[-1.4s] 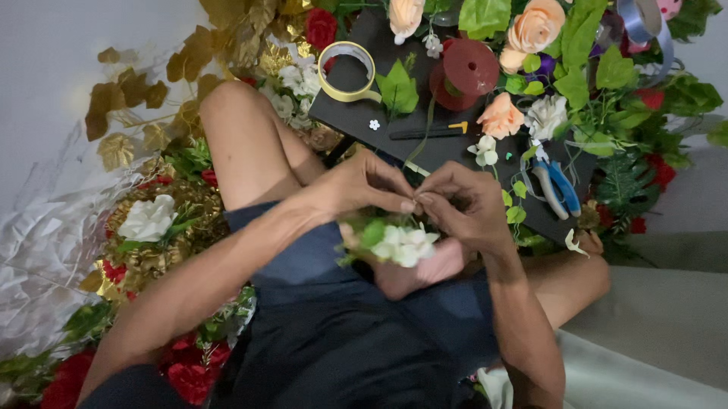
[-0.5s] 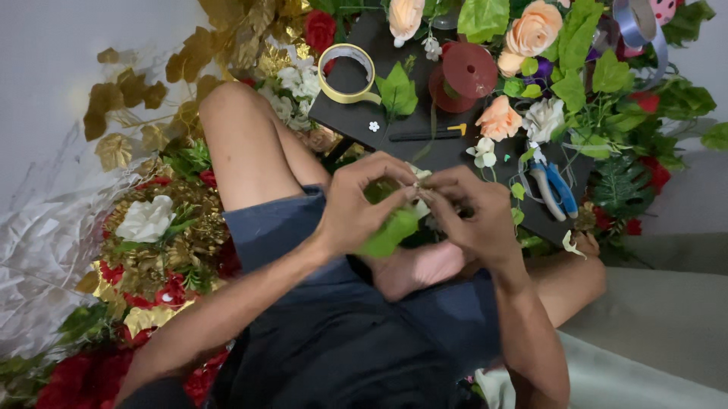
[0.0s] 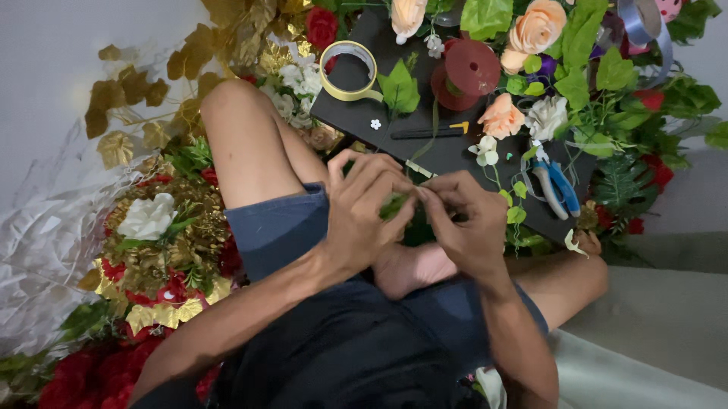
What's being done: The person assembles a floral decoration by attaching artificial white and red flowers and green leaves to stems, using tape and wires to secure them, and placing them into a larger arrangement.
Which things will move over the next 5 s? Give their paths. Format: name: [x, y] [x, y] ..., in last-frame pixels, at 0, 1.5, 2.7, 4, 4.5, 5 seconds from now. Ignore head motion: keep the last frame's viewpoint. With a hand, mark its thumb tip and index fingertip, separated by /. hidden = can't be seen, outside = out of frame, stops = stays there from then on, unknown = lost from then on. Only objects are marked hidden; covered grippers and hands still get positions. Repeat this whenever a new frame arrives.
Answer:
white flower sprig with green leaves: [396, 207] [406, 220] [398, 232] [387, 245] [393, 209] [388, 230]
left hand: [420, 193]/[410, 191] [421, 201]/[417, 199] [423, 209]/[423, 204] [422, 234]/[418, 225] [415, 194]/[403, 205] [414, 196]/[415, 201]
right hand: [423, 194]/[421, 196] [425, 200]/[421, 197] [438, 197]/[426, 195] [425, 213]/[420, 213] [421, 198]/[422, 200] [425, 207]/[422, 202]

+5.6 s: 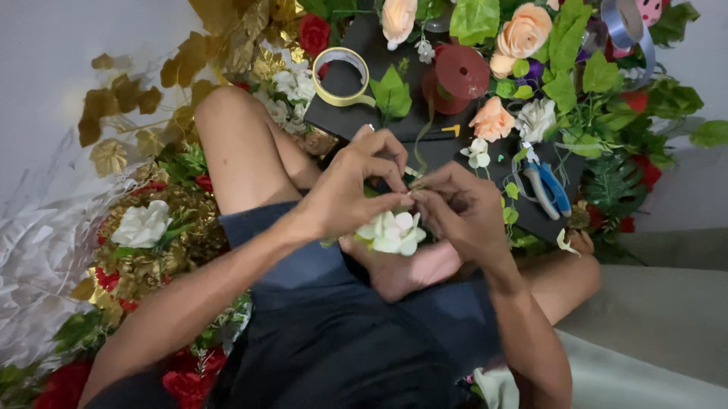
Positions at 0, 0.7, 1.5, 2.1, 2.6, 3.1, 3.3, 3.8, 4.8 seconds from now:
white flower sprig with green leaves: [394, 231] [391, 224] [387, 233] [399, 232] [407, 217] [395, 226] [385, 235] [381, 241] [397, 218]
left hand: [416, 202]/[403, 202] [417, 230]/[406, 206] [413, 194]/[400, 203] [414, 210]/[406, 210] [412, 195]/[401, 202] [421, 206]/[401, 197] [402, 200]/[399, 200] [420, 215]/[421, 229] [412, 190]/[405, 191]
right hand: [420, 198]/[415, 193] [419, 203]/[414, 201] [417, 198]/[415, 198] [429, 201]/[421, 199] [426, 190]/[418, 191] [419, 195]/[418, 196] [424, 203]/[416, 198] [420, 215]/[414, 220] [423, 187]/[415, 183]

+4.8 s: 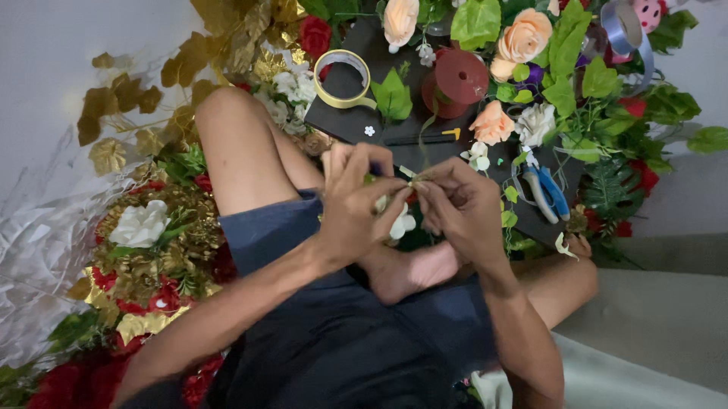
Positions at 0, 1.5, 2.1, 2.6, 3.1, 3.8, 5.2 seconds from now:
white flower sprig with green leaves: [398, 220] [386, 213] [344, 217] [334, 218] [330, 220] [321, 217] [334, 212]
slim black cutting tool with yellow end: [423, 139] [423, 139] [419, 146] [420, 185] [378, 178] [351, 188] [350, 184]
thin green ribbon: [422, 145] [419, 139] [374, 144] [366, 147] [379, 149] [382, 143] [381, 141]
left hand: [413, 193]/[406, 194] [384, 188]/[385, 182] [340, 190]/[337, 188] [331, 192]/[329, 187] [325, 197]/[323, 192] [313, 189]/[313, 186] [328, 185]/[329, 182]
right hand: [424, 191]/[416, 186] [423, 168]/[420, 166] [436, 148]/[439, 153] [431, 211]/[419, 194] [374, 201]/[364, 200] [355, 213]/[337, 174] [368, 205]/[346, 172]

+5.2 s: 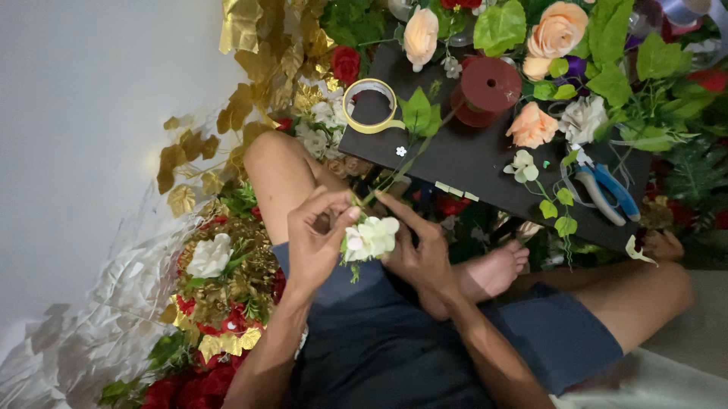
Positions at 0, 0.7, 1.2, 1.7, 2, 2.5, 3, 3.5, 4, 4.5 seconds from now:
white flower sprig with green leaves: [369, 239] [383, 242] [353, 239] [390, 241] [398, 243] [407, 239] [421, 234] [426, 198] [447, 204] [456, 212]
slim black cutting tool with yellow end: [381, 211] [436, 221] [473, 228] [468, 128] [489, 142] stops
thin green ribbon: [407, 166] [418, 161] [402, 185] [386, 211] [401, 211] [400, 201] [404, 202] [405, 205] hidden hidden
left hand: [361, 214]/[362, 211] [371, 225]/[375, 217] [340, 207]/[338, 204] [380, 214]/[379, 212] [392, 218]/[391, 213] [401, 209]/[401, 207] [397, 205]/[401, 204] [400, 205]/[401, 206] [411, 206]/[407, 215] [403, 211]/[406, 229]
right hand: [402, 229]/[376, 199] [406, 224]/[381, 195] [472, 236]/[463, 237] [481, 163]/[488, 130] [402, 227]/[409, 212] [412, 207]/[414, 211] [423, 201]/[424, 206] [416, 222]/[422, 230] [414, 246]/[408, 237] [412, 241]/[405, 229]

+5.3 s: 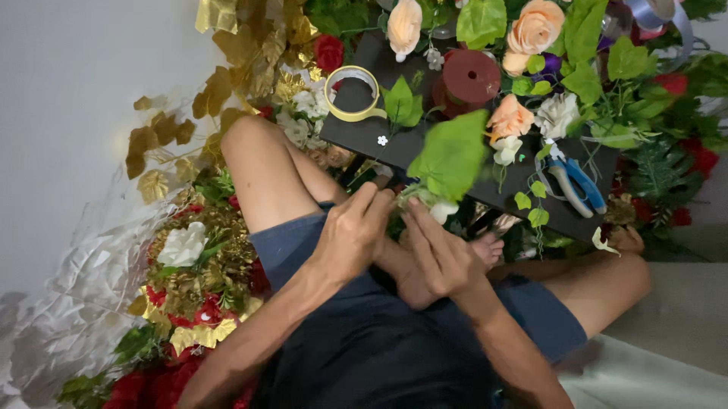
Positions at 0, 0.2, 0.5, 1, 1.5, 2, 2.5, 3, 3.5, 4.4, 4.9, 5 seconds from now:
white flower sprig with green leaves: [441, 176] [439, 184] [438, 182] [418, 178] [404, 168] [404, 171] [404, 168] [416, 172] [414, 173] [418, 173] [423, 174] [426, 176]
left hand: [395, 209]/[394, 203] [396, 211]/[397, 213] [400, 219]/[402, 224] [401, 219]/[404, 228] [396, 215]/[401, 225] [397, 218]/[401, 230] [397, 217]/[400, 220] [406, 218]/[412, 223] stops
right hand: [412, 233]/[402, 219] [411, 231]/[401, 222] [412, 233]/[408, 229] [415, 250]/[399, 237] [438, 218]/[421, 204] [411, 219]/[407, 222] [416, 211]/[412, 216] [422, 203]/[414, 206] [428, 201]/[417, 201] [429, 208]/[419, 200] [435, 218]/[419, 210] [432, 221]/[412, 217]

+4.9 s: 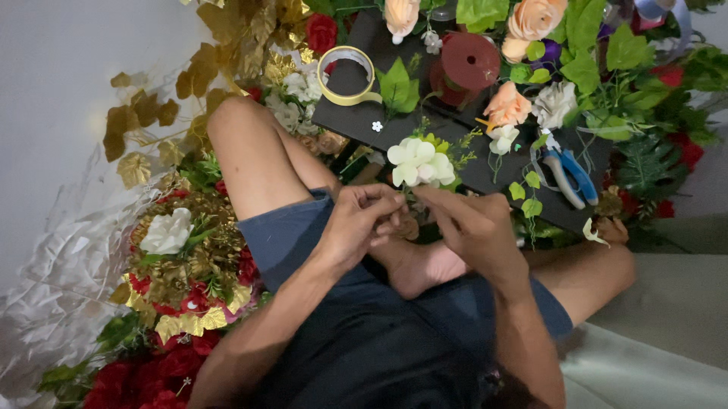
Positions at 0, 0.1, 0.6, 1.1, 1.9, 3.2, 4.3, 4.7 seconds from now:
white flower sprig with green leaves: [423, 160] [426, 163] [420, 181] [414, 181] [414, 176] [419, 178] [416, 179] [413, 182]
left hand: [407, 204]/[407, 212] [406, 207]/[408, 214] [399, 226]/[397, 235] [385, 227]/[390, 231] [388, 226]/[389, 231] [392, 214]/[398, 219] [392, 222]/[395, 234] [392, 224]/[394, 235]
right hand: [435, 206]/[419, 197] [431, 209]/[411, 205] [427, 220]/[416, 219] [423, 225]/[406, 216] [410, 210]/[405, 210] [421, 218]/[411, 221] [415, 212]/[412, 217] [415, 217]/[401, 215]

